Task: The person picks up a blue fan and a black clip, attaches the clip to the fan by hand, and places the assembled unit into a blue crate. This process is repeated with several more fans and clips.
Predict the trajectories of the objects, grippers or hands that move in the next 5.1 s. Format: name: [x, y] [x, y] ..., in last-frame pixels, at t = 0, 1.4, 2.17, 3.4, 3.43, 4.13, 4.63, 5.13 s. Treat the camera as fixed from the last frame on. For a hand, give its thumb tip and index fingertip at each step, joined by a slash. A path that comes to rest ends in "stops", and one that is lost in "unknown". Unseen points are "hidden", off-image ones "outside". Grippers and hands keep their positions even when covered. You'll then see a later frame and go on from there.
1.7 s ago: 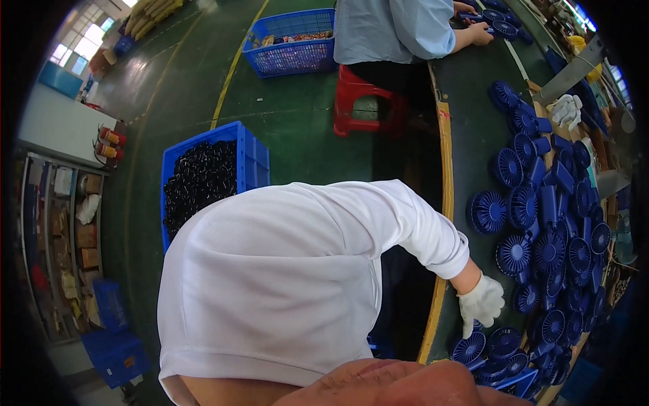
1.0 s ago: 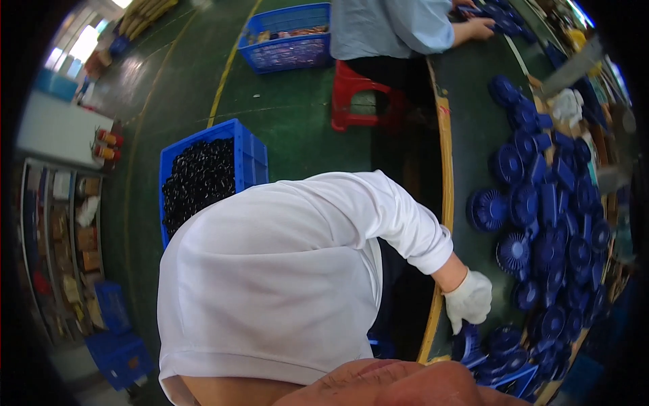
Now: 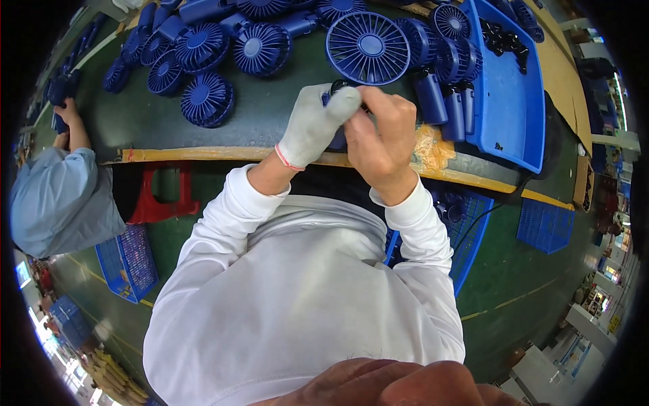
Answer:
blue handheld fan: [362, 66] [391, 66] [374, 201] hidden hidden hidden hidden hidden
bunch of blue handheld fans: [434, 67] [434, 67] [450, 205] hidden hidden hidden hidden hidden
blue handheld fan: [208, 98] [208, 98] [208, 98] [240, 102] [242, 102] [266, 141] [300, 123] [306, 119]
left hand: [354, 90]/[353, 113] [206, 109]/[187, 89] [296, 97]/[299, 72] [229, 119]/[211, 94] [232, 121]/[213, 96] [260, 161]/[241, 127] [290, 145]/[264, 128] [295, 141]/[272, 123]
right hand: [347, 115]/[352, 109] [398, 102]/[419, 87] [381, 228]/[401, 222] [499, 121]/[503, 122] [492, 112]/[499, 114] [497, 66]/[503, 67] [490, 42]/[493, 41] [513, 51]/[514, 47]

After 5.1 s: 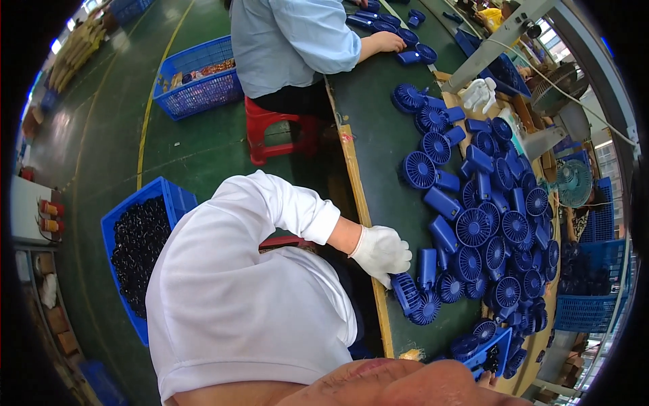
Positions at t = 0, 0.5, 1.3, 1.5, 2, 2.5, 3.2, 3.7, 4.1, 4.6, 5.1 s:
blue handheld fan: [405, 291] [437, 257] [442, 294] [440, 297] [440, 334] [454, 342] stops
blue handheld fan: [424, 299] [424, 299] [424, 299] [424, 299] [424, 299] [417, 302] [398, 319] [400, 315] [434, 269] [447, 309] [439, 312]
small black clip: hidden hidden hidden hidden hidden hidden [457, 383] [398, 349] [404, 333] [420, 310] [423, 318]
left hand: [384, 285]/[391, 264] [415, 270]/[406, 254] [413, 307]/[410, 297] [413, 309]/[410, 301] [413, 314]/[422, 307] [405, 297]/[422, 282] [377, 314]/[405, 298] [385, 307]/[392, 290] [424, 265]/[410, 278] [418, 325]/[414, 309] [426, 312]/[407, 319]
right hand: [486, 370]/[489, 370] [474, 383]/[483, 383] [423, 316]/[412, 304] [429, 322]/[419, 299] [424, 327]/[438, 325] [441, 354]/[441, 363] [453, 382]/[461, 377] [393, 345]/[401, 348] [400, 332]/[409, 333] [417, 317]/[418, 317] [431, 326]/[416, 312]

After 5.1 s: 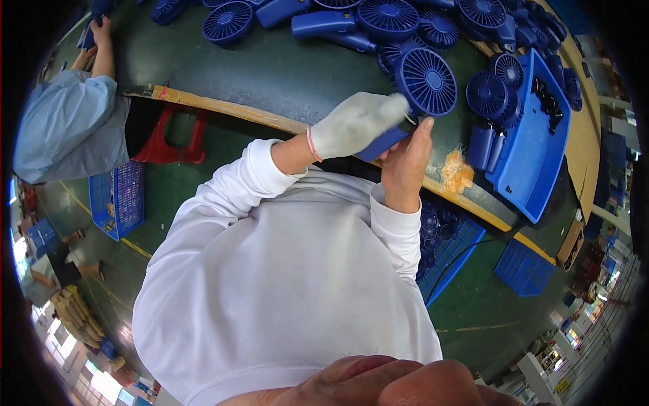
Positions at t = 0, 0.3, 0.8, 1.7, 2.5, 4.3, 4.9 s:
blue handheld fan: [416, 96] [427, 110] [481, 110] [474, 108] [474, 108] [474, 108] [465, 91]
blue handheld fan: hidden hidden [359, 44] [348, 50] [362, 143] [426, 116] [436, 91]
small black clip: hidden hidden hidden hidden [452, 170] [416, 147] hidden
left hand: [402, 111]/[394, 136] [397, 97]/[396, 142] [351, 45]/[356, 16] [329, 73]/[333, 36] [348, 147]/[343, 119] [396, 116]/[405, 108] [378, 74]/[380, 50]
right hand: [431, 118]/[397, 119] [419, 117]/[400, 121] [457, 123]/[468, 125] [517, 84]/[519, 82] [441, 178]/[451, 174] [397, 128]/[414, 115] [422, 118]/[442, 118]

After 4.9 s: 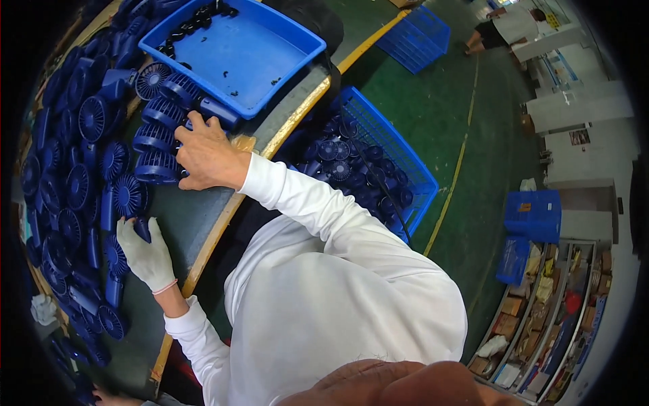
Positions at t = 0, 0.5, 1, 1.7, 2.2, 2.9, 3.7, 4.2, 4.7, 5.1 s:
blue handheld fan: [167, 115] [297, 155] hidden hidden hidden hidden hidden hidden hidden hidden
blue handheld fan: [160, 140] [282, 178] hidden hidden hidden hidden hidden hidden hidden hidden
blue handheld fan: [162, 167] [277, 211] hidden hidden hidden hidden hidden hidden hidden hidden
blue handheld fan: [132, 201] [130, 203] [168, 191] [206, 201] [204, 202] [205, 201] [146, 210] [174, 200] [178, 197] [169, 138]
small black clip: hidden hidden hidden hidden hidden hidden [214, 200] [192, 226] [193, 208] [196, 143]
left hand: [148, 220]/[129, 217] [147, 224]/[121, 224] [175, 216]/[150, 211] [209, 217]/[181, 210] [204, 219]/[181, 210] [199, 219]/[182, 213] [177, 227]/[178, 207] [203, 220]/[199, 220] [172, 215]/[211, 221] [164, 200]/[132, 195]
right hand: [185, 184]/[189, 160] [295, 216]/[300, 202] [348, 163]/[352, 167] [179, 65]/[186, 62] [178, 69]/[168, 67] [186, 53]/[186, 48] [221, 209]/[214, 195] [204, 206]/[206, 218] [190, 195]/[199, 208] [184, 156]/[189, 143]

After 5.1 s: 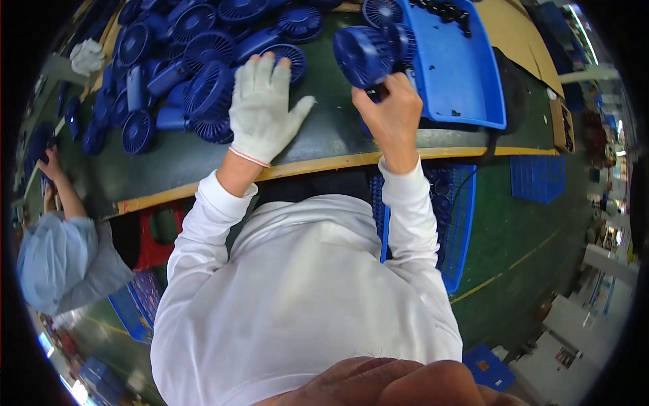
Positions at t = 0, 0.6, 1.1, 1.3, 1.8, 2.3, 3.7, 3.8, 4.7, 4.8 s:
blue handheld fan: [366, 66] [380, 52] stops
blue handheld fan: [284, 65] [316, 100] [316, 113] [321, 110] [312, 90] [329, 72] [294, 64] [293, 63] [314, 88] [328, 97]
small black clip: hidden hidden hidden hidden hidden [354, 113] [339, 111] [336, 110] [306, 110] [333, 113]
left hand: [305, 99]/[287, 65] [305, 103]/[294, 83] [306, 129]/[290, 101] [304, 124]/[290, 98] [297, 101]/[273, 98] [319, 93]/[333, 105] [296, 98]/[282, 81] [296, 97]/[281, 80] [329, 111]/[326, 134] [315, 95]/[336, 136]
right hand: [358, 89]/[372, 86] [425, 27]/[430, 28] [404, 8]/[408, 2] [424, 23]/[427, 19] [404, 71]/[413, 74] [358, 129]/[368, 129] [337, 128]/[342, 123] [334, 128]/[339, 123] [346, 109]/[316, 116] [358, 97]/[314, 111]

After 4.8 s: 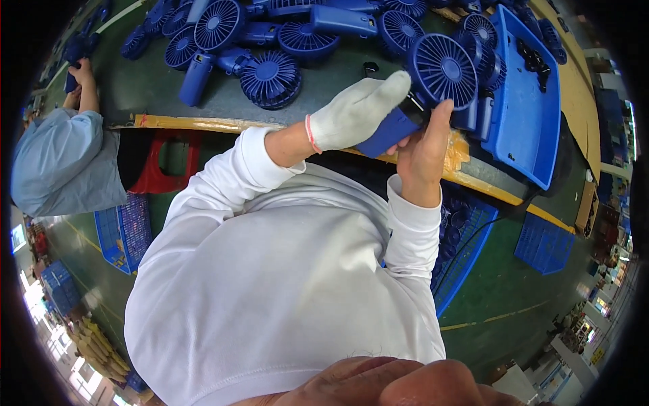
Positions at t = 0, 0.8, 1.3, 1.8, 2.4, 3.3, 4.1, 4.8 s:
blue handheld fan: [431, 86] [452, 51] [451, 58] [451, 58] [451, 58] [451, 58] [451, 58] [448, 52]
blue handheld fan: [393, 30] [400, 23] [362, 143] [373, 133] [376, 75] [417, 96] [415, 108] [410, 40]
small black clip: [371, 70] [371, 70] [390, 88] [453, 124] [443, 156] [396, 128] [400, 120] hidden
left hand: [408, 79]/[407, 130] [370, 34]/[356, 13] [331, 144]/[329, 117] [340, 145]/[339, 112] [361, 119]/[367, 107] [395, 135]/[388, 126] [391, 121]/[400, 113] [425, 52]/[414, 56]
right hand: [445, 102]/[392, 96] [444, 65]/[459, 73] [386, 105]/[385, 102] [443, 131]/[445, 130] [420, 150]/[425, 160] [383, 150]/[396, 143] [418, 110]/[389, 104] [436, 80]/[458, 76]

